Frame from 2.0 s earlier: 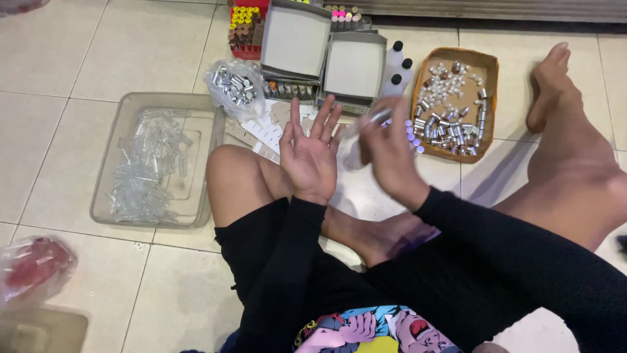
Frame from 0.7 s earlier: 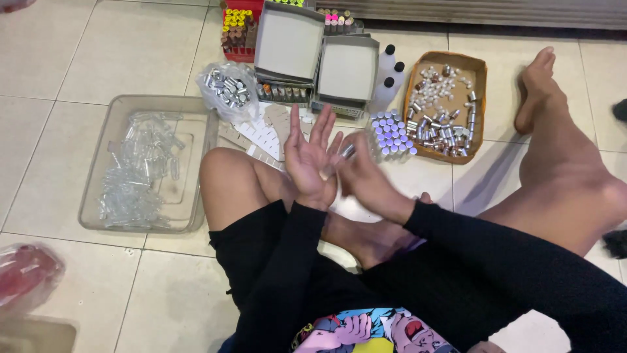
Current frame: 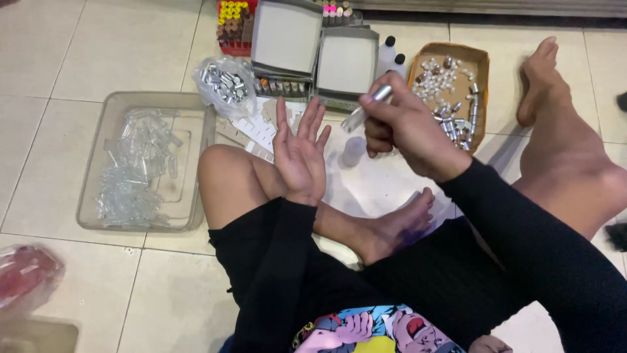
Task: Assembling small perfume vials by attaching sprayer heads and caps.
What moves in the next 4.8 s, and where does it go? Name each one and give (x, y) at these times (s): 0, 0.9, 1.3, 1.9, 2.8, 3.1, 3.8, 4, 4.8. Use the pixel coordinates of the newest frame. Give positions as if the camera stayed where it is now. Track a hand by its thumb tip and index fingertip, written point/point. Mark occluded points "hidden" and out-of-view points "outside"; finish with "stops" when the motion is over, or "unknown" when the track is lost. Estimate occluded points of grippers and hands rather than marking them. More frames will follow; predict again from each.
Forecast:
glass vial with silver cap: (366, 108) (383, 108) (375, 116) (339, 170) (347, 160) (344, 154) (366, 115) (344, 150) (372, 114)
left hand: (282, 126)/(278, 97) (286, 129)/(286, 100) (287, 130)/(288, 102) (301, 137)/(305, 109) (297, 138)/(303, 111) (299, 132)/(299, 101) (299, 129)/(304, 99) (295, 132)/(303, 105) (293, 132)/(300, 104)
right hand: (362, 96)/(367, 91) (382, 95)/(388, 94) (376, 100)/(378, 103) (333, 168)/(341, 130) (339, 154)/(345, 149) (344, 148)/(354, 113) (364, 103)/(368, 104) (340, 138)/(342, 140) (371, 102)/(372, 107)

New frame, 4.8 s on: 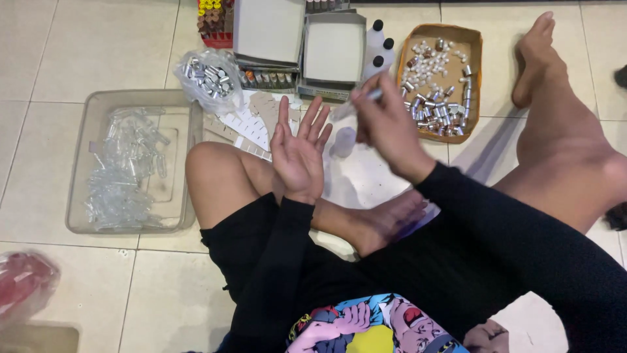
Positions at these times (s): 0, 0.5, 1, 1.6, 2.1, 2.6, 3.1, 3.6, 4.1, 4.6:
glass vial with silver cap: (357, 105) (339, 133) (323, 157) (355, 96) (365, 87) (348, 111) (314, 157) (304, 155) (308, 129) (336, 101)
left hand: (277, 127)/(284, 97) (278, 127)/(284, 95) (293, 134)/(290, 102) (273, 128)/(277, 92) (260, 130)/(264, 97) (258, 133)/(265, 98) (275, 128)/(278, 95) (258, 138)/(264, 106) (247, 134)/(255, 98) (255, 128)/(255, 92)
right hand: (355, 92)/(356, 97) (330, 129)/(336, 130) (314, 153)/(317, 150) (351, 80)/(357, 77) (364, 72)/(369, 75) (346, 97)/(350, 99) (306, 148)/(310, 145) (296, 148)/(303, 146) (299, 124)/(306, 120) (332, 86)/(340, 86)

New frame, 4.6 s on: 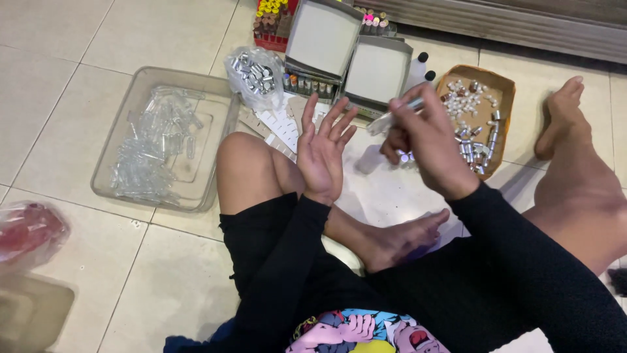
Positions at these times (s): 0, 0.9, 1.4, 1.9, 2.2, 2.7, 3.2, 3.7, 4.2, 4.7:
glass vial with silver cap: (395, 116) (386, 114) (407, 115) (356, 158) (394, 118) (382, 121) (358, 164) (357, 162) (363, 152) (371, 164)
left hand: (309, 126)/(313, 94) (295, 128)/(301, 97) (298, 130)/(304, 100) (310, 130)/(319, 98) (296, 128)/(302, 97) (286, 130)/(289, 98) (314, 133)/(316, 96) (325, 134)/(319, 97) (306, 131)/(307, 98) (350, 135)/(345, 114)
right hand: (395, 101)/(401, 103) (387, 98)/(389, 98) (413, 103)/(417, 106) (353, 148)/(355, 150) (391, 101)/(393, 103) (389, 109)/(390, 111) (357, 154)/(358, 153) (350, 157)/(355, 155) (349, 156)/(350, 147) (362, 160)/(368, 159)

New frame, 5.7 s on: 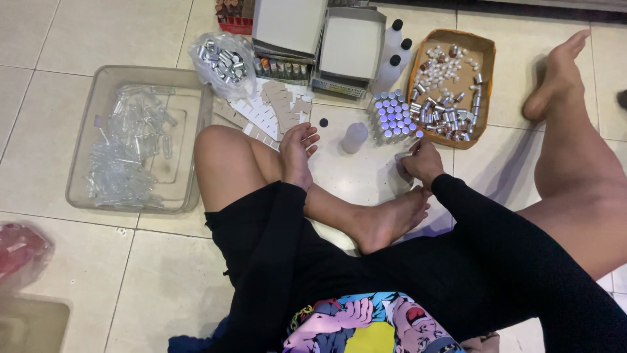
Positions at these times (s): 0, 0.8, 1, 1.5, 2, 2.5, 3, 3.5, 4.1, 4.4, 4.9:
clear plastic tub of glass vials: (140, 138) (140, 138) (140, 138) (140, 138) (140, 138) (140, 138) (140, 138) (141, 133) (158, 165) (160, 188) (171, 180)
left hand: (303, 130)/(309, 125) (306, 132)/(313, 128) (306, 133)/(313, 128) (307, 133)/(313, 129) (308, 134)/(312, 131) (310, 138)/(313, 134) (334, 150)/(337, 147) (210, 156)/(205, 148) (212, 224)/(211, 236) (217, 232)/(218, 246) (206, 197)/(189, 186)
right hand: (405, 167)/(410, 157) (409, 154)/(412, 149) (403, 155)/(409, 152) (400, 155)/(405, 153) (408, 152)/(411, 142) (393, 188)/(394, 186) (347, 204)/(352, 202) (358, 201)/(362, 205) (337, 198)/(341, 198) (346, 190)/(345, 192) (355, 186)/(355, 190)

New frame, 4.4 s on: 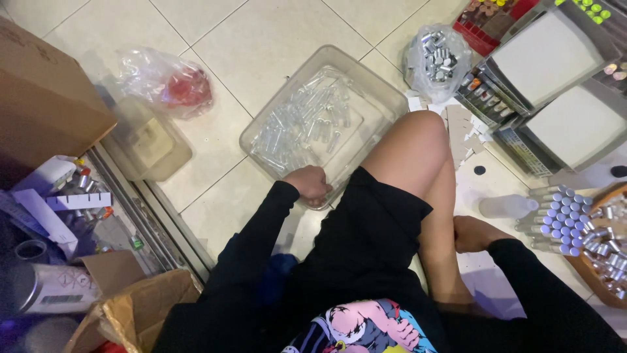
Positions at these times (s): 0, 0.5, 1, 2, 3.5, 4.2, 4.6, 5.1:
uncapped clear glass vial: hidden hidden hidden (465, 124) (566, 182) (574, 175) (600, 161) (625, 166)
open translucent plastic bottle: (507, 206) (507, 206) (507, 206) (507, 206) (574, 189) (624, 176) outside outside
left hand: (330, 190)/(321, 200) (339, 156)/(334, 138) (344, 152)/(347, 140) (473, 110)/(469, 111) (608, 226)/(601, 185) (597, 186)/(603, 171) outside/(614, 176) outside
right hand: (456, 243)/(451, 242) (465, 246)/(461, 248) (463, 245)/(461, 248) (577, 205)/(585, 204) outside (612, 208)/outside outside outside

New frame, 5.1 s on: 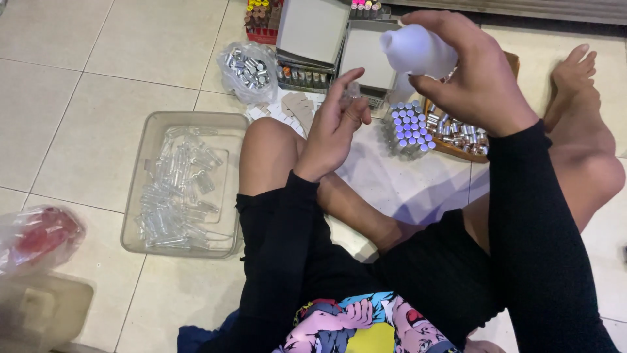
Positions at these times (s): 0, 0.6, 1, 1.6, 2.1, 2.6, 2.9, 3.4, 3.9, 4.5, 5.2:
uncapped clear glass vial: (351, 94) (359, 98) (368, 108) stops
open translucent plastic bottle: (419, 52) (419, 69) (423, 85) (424, 87) (424, 87) (422, 91) stops
left hand: (363, 99)/(363, 70) (371, 104)/(367, 84) (374, 113)/(373, 95) (378, 116)/(377, 97) (378, 115)/(379, 99) stops
right hand: (422, 79)/(408, 21) (426, 94)/(410, 39) (433, 112)/(411, 63) (442, 106)/(410, 62) (448, 107)/(408, 63) (447, 107)/(406, 66) (445, 103)/(407, 69) stops

